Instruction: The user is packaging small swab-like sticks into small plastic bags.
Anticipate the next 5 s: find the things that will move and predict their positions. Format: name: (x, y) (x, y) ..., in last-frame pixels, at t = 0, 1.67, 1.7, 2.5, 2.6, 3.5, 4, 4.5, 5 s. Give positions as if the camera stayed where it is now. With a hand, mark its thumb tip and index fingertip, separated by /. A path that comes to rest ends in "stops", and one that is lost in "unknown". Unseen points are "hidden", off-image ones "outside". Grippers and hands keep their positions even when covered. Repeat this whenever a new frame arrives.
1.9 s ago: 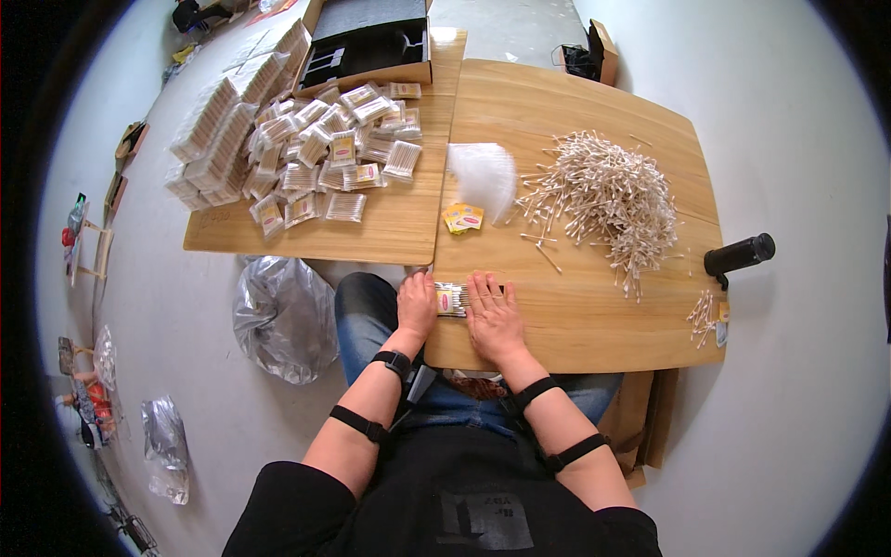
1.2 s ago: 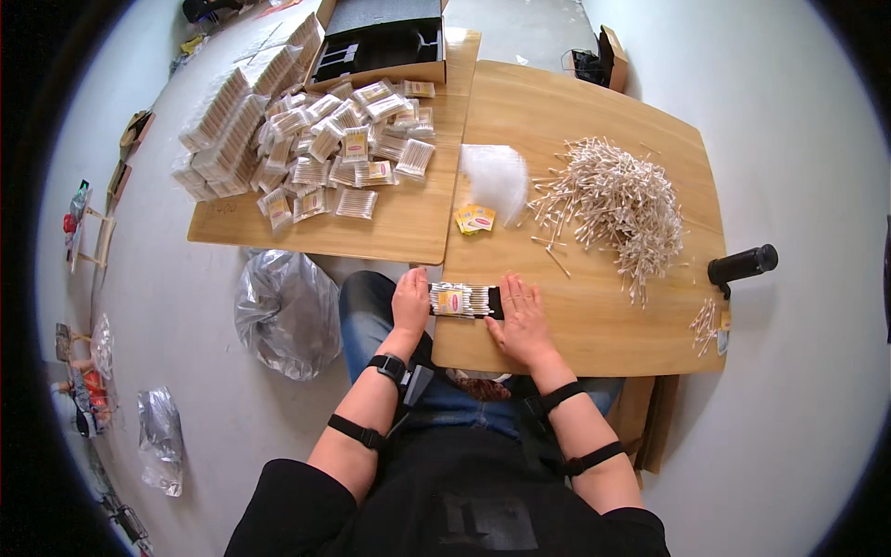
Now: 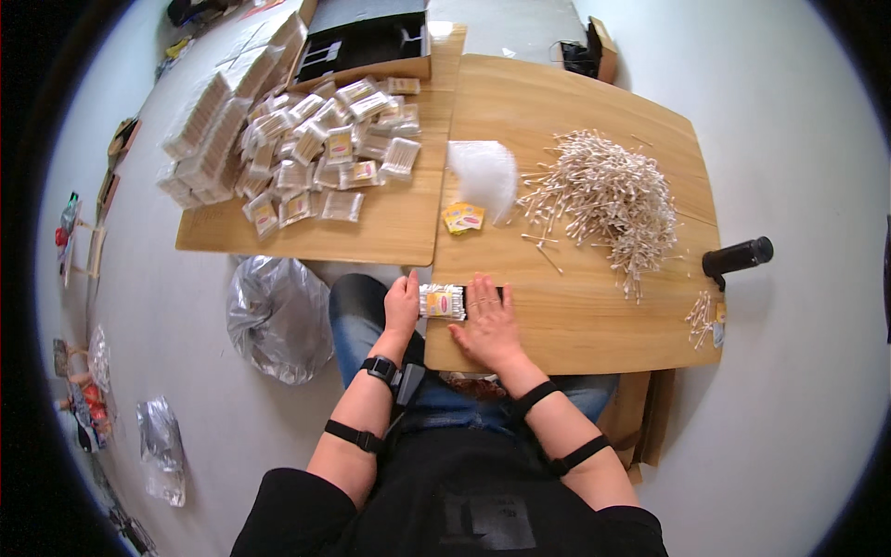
small bunch of cotton swabs: hidden (520, 297) (520, 297) (530, 291) (520, 290) (539, 294) (539, 297) (527, 294) (528, 298)
left hand: (411, 271)/(411, 289) (514, 302)/(515, 293) (513, 301)/(514, 292) (517, 298)/(521, 271) (509, 297)/(511, 272) (532, 303)/(529, 284) (527, 308)/(527, 291) (517, 299)/(518, 288) (520, 299)/(521, 277)
right hand: (450, 326)/(473, 282) (527, 278)/(536, 270) (529, 279)/(538, 272) (543, 285)/(542, 283) (534, 285)/(533, 283) (535, 263)/(546, 249) (535, 258)/(542, 256) (539, 273)/(542, 271) (530, 275)/(532, 268)

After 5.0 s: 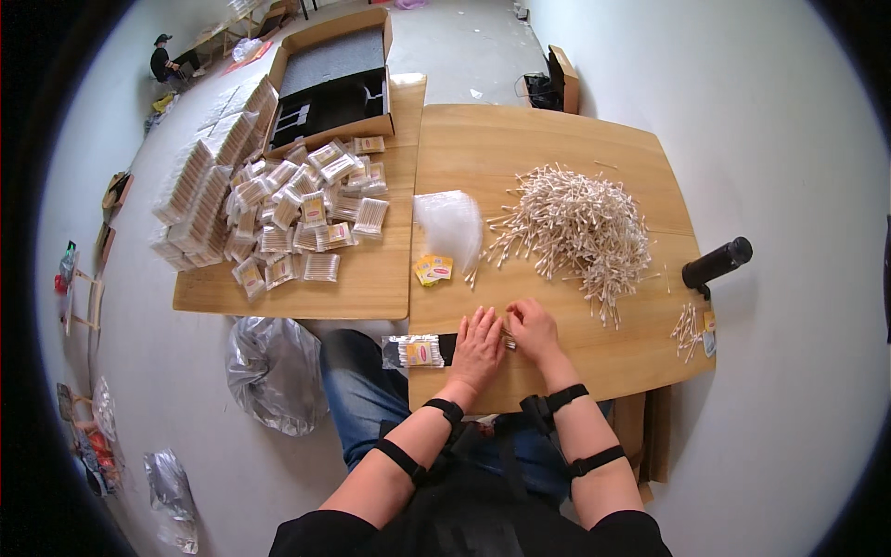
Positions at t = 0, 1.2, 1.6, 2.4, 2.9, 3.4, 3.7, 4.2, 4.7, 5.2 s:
right hand: (508, 316)/(510, 309) (523, 317)/(527, 315) (521, 315)/(526, 316) (522, 330)/(524, 312) (504, 354)/(518, 320) (540, 296)/(545, 279) (542, 300)/(543, 290) (521, 326)/(518, 316) (508, 350)/(518, 318) (509, 353)/(516, 322)

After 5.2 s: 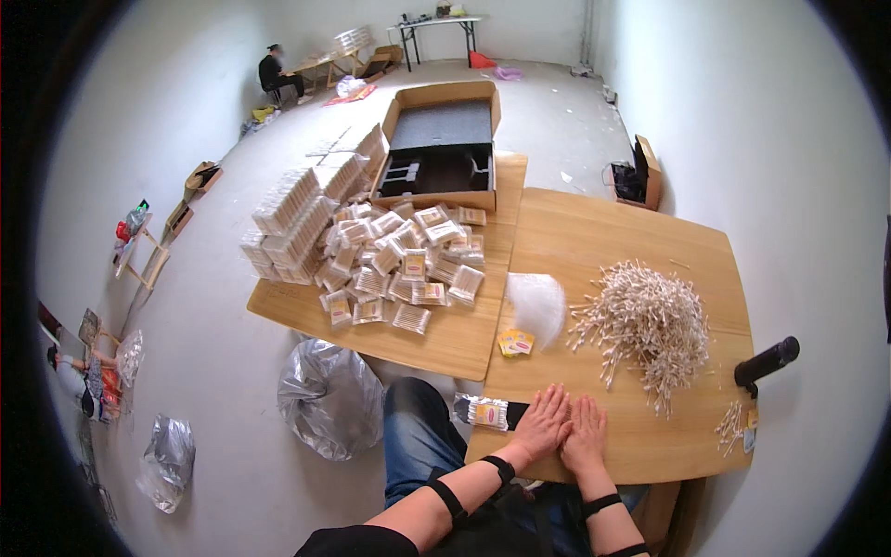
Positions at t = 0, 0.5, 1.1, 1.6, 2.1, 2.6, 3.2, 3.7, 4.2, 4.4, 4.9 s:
clear bag of cotton swabs with yellow label: (484, 411) (484, 411) (488, 409) (487, 409) (491, 409) (488, 409) (487, 410) (491, 410) (477, 407) (446, 398) (514, 387)
small bunch of cotton swabs: (569, 421) (562, 414) (554, 407) (531, 412) (510, 411) (516, 411) (506, 411) hidden hidden hidden hidden
left hand: (570, 424)/(566, 395) (575, 426)/(567, 396) (476, 374)/(472, 373) (474, 390)/(468, 391) (475, 393)/(472, 385) (468, 383)/(467, 397) (467, 383)/(465, 397) (478, 412)/(490, 385) (468, 408)/(477, 381) (438, 400)/(442, 375) (512, 392)/(520, 360)
right hand: (566, 427)/(579, 400) (566, 426)/(578, 399) (562, 421)/(574, 394) (543, 425)/(549, 397) (511, 420)/(516, 392) (513, 433)/(531, 394) (495, 436)/(515, 393) (498, 438)/(518, 397) (469, 433)/(486, 393) (442, 428)/(454, 386) (528, 416)/(533, 362)

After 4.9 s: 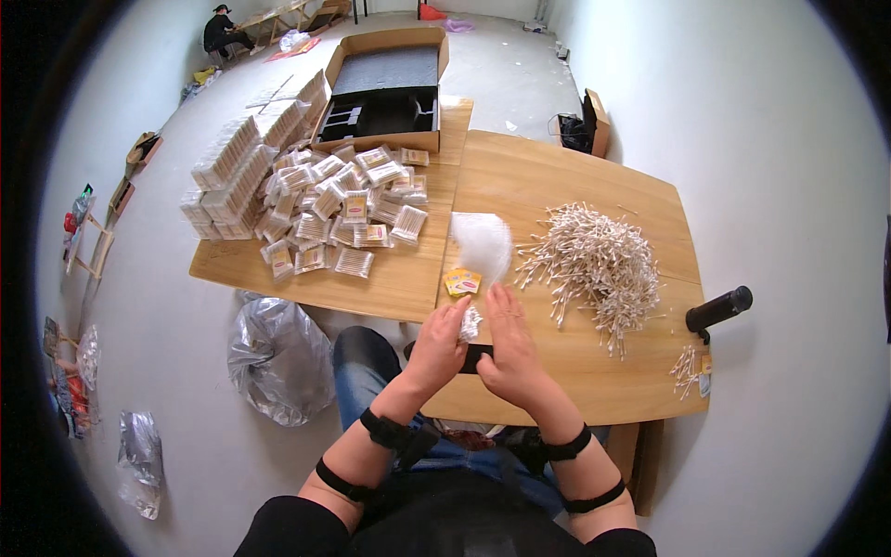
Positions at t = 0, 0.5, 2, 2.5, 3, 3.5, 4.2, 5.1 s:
clear bag of cotton swabs with yellow label: (468, 324) (500, 343) (510, 376) (511, 387) (507, 389) (509, 393) (521, 396) (345, 220)
left hand: (465, 333)/(471, 298) (509, 352)/(512, 327) (519, 385)/(519, 381) (512, 363)/(515, 364) (510, 357)/(511, 361) (516, 362)/(518, 363) (515, 385)/(511, 380) (378, 265)/(382, 262)
right hand: (484, 356)/(486, 299) (532, 371)/(529, 315) (520, 379)/(527, 378) (530, 372)/(532, 373) (528, 373)/(530, 374) (526, 369)/(524, 371) (533, 388)/(539, 387) (554, 361)/(555, 361)

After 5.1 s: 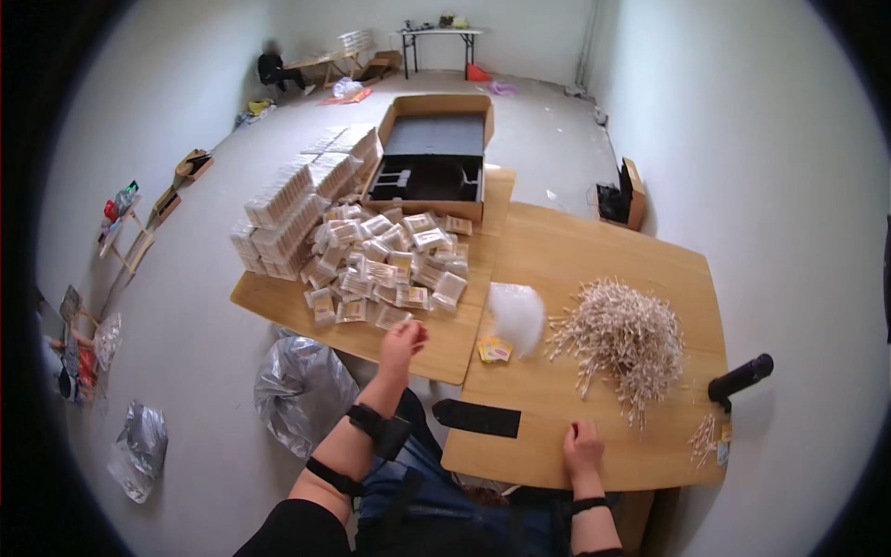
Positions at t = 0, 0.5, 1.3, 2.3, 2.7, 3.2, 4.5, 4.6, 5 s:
empty clear plastic bag: hidden hidden (512, 344) (520, 470) (537, 495) (542, 500) (453, 423) (423, 413) (412, 404)
left hand: (410, 325)/(415, 323) (521, 362)/(515, 340) (516, 376)/(516, 345) (524, 444)/(518, 445) (535, 462)/(538, 461) (529, 467)/(527, 473) (461, 449)/(463, 422) (434, 430)/(435, 404) (431, 420)/(439, 398)
right hand: (572, 428)/(573, 427) (568, 426)/(571, 425) (568, 424)/(572, 423) (529, 456)/(524, 458) (539, 464)/(540, 474) (559, 469)/(545, 478) (523, 453)/(513, 436) (552, 435)/(547, 419) (587, 422)/(592, 406)

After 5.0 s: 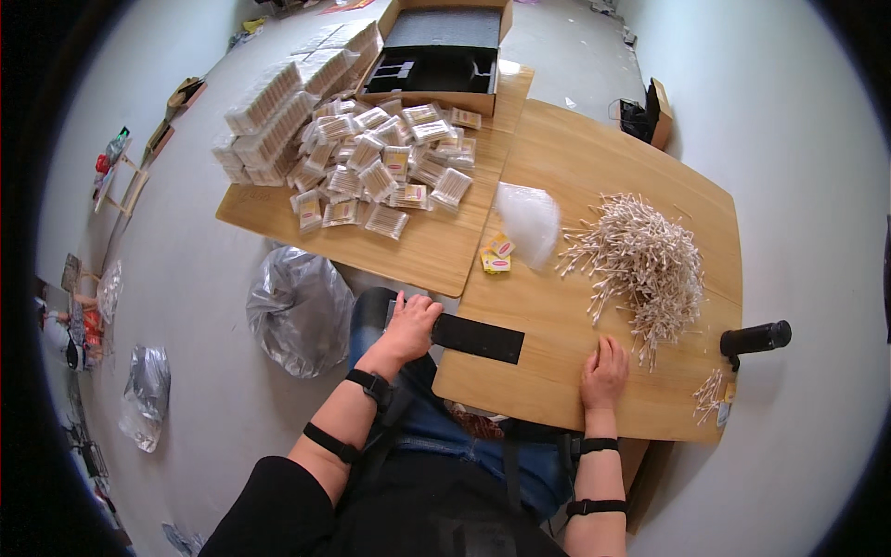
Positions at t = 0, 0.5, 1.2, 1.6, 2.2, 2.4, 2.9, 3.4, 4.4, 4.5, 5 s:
empty clear plastic bag: (408, 317) (433, 325) (443, 329) stops
few loose cotton swabs: hidden hidden hidden (583, 298) (552, 337) (552, 339) (555, 341) (542, 354) stops
left hand: (428, 336)/(438, 312) (463, 342)/(487, 313) (475, 358)/(498, 327) (522, 355)/(532, 326) (528, 357)/(539, 325) (530, 358)/(538, 326) (532, 358)/(539, 327) (531, 360)/(539, 329) (533, 363)/(538, 337) (533, 363)/(538, 337) (529, 354)/(533, 323)
right hand: (596, 355)/(604, 338) (595, 356)/(603, 339) (591, 347)/(601, 328) (561, 327)/(574, 306) (564, 342)/(574, 326) (573, 329)/(578, 321) (574, 330)/(578, 328) (557, 349)/(560, 345) (573, 335)/(585, 326) (574, 327)/(585, 322) (564, 341)/(568, 333)

